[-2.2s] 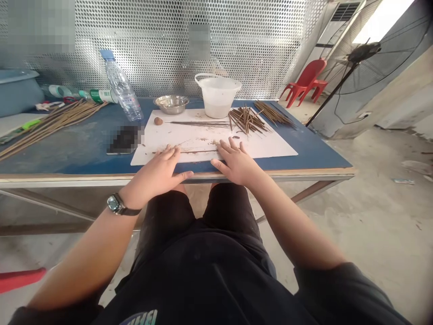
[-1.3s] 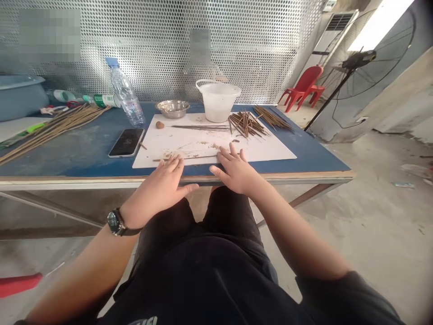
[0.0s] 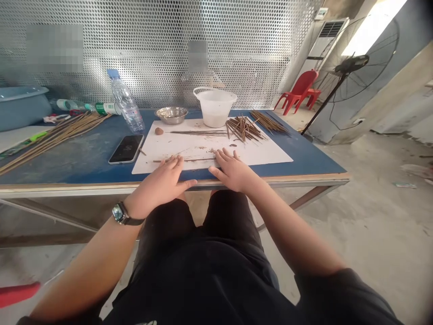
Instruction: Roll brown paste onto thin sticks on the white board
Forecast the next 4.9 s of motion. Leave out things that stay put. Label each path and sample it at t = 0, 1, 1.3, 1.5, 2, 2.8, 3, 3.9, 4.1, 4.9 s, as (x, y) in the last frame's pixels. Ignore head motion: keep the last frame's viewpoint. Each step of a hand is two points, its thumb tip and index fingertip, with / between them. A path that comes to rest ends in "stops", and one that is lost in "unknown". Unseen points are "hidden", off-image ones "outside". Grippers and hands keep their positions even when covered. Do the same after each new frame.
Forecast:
right hand: (206, 167)/(214, 152) (214, 171)/(219, 155) (215, 171)/(218, 155) (219, 174)/(221, 157) (218, 174)/(224, 157) (207, 166)/(217, 153) (209, 166)/(217, 152) (206, 174)/(216, 155) (206, 171)/(216, 152) (210, 179)/(217, 158)

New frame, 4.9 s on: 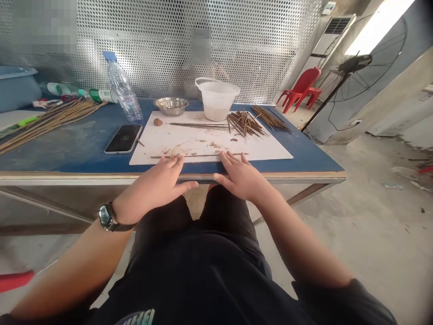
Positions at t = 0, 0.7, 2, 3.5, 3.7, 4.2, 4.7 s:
left hand: (197, 180)/(183, 155) (199, 175)/(187, 149) (198, 170)/(184, 147) (198, 177)/(184, 150) (196, 180)/(182, 152) (197, 178)/(183, 151) (196, 177)/(183, 149)
right hand: (210, 173)/(217, 152) (211, 163)/(220, 146) (213, 158)/(224, 145) (210, 164)/(217, 147) (213, 168)/(219, 151) (215, 165)/(221, 151) (217, 163)/(223, 151)

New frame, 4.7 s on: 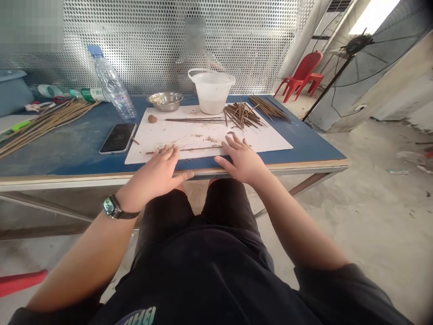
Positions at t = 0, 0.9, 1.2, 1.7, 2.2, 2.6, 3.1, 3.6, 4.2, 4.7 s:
right hand: (214, 158)/(221, 145) (216, 160)/(222, 146) (221, 160)/(226, 149) (221, 154)/(224, 149) (223, 151)/(229, 148) (234, 141)/(231, 146) (229, 141)/(223, 144) (197, 166)/(204, 146) (200, 162)/(205, 147) (202, 163)/(205, 148)

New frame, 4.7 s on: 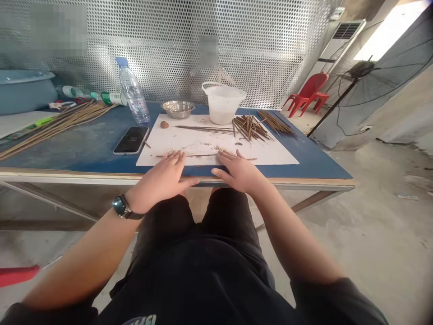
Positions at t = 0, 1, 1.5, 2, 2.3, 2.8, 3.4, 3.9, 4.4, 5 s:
right hand: (210, 170)/(213, 155) (211, 170)/(213, 155) (212, 169)/(214, 155) (213, 168)/(214, 153) (213, 167)/(215, 151) (204, 164)/(210, 148) (202, 168)/(210, 150) stops

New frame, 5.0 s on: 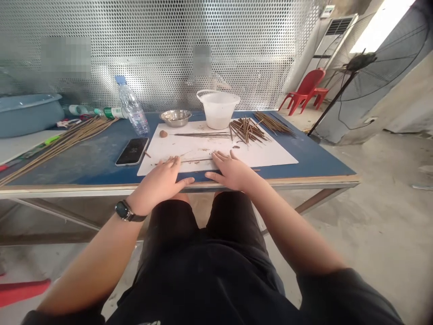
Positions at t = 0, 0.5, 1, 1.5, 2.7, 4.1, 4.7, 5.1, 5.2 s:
thin stick coated in brown paste: (197, 160) (196, 160) (195, 160) (194, 162) (195, 162) (184, 162) stops
left hand: (193, 180)/(180, 157) (190, 180)/(178, 157) (189, 178)/(177, 157) (186, 177)/(175, 159) (189, 180)/(176, 158) (166, 129)/(164, 141) stops
right hand: (203, 174)/(210, 154) (203, 173)/(211, 153) (205, 173)/(212, 154) (206, 175)/(212, 154) (210, 165)/(209, 153) (157, 179)/(174, 159) (158, 182)/(171, 161) (159, 176)/(171, 159) (160, 177)/(172, 160)

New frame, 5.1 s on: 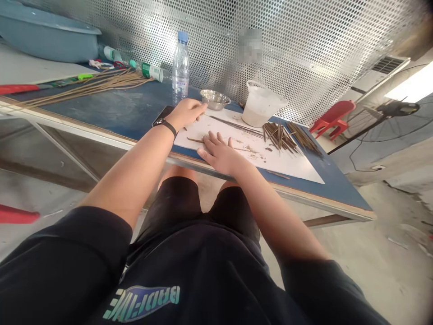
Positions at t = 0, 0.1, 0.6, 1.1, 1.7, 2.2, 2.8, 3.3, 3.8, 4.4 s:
right hand: (194, 149)/(202, 137) (195, 150)/(203, 138) (195, 150)/(205, 138) (193, 149)/(205, 138) (194, 147)/(204, 137) (189, 152)/(204, 137) (191, 152)/(203, 136) (188, 150)/(201, 136) (188, 153)/(200, 138) (185, 153)/(199, 139)

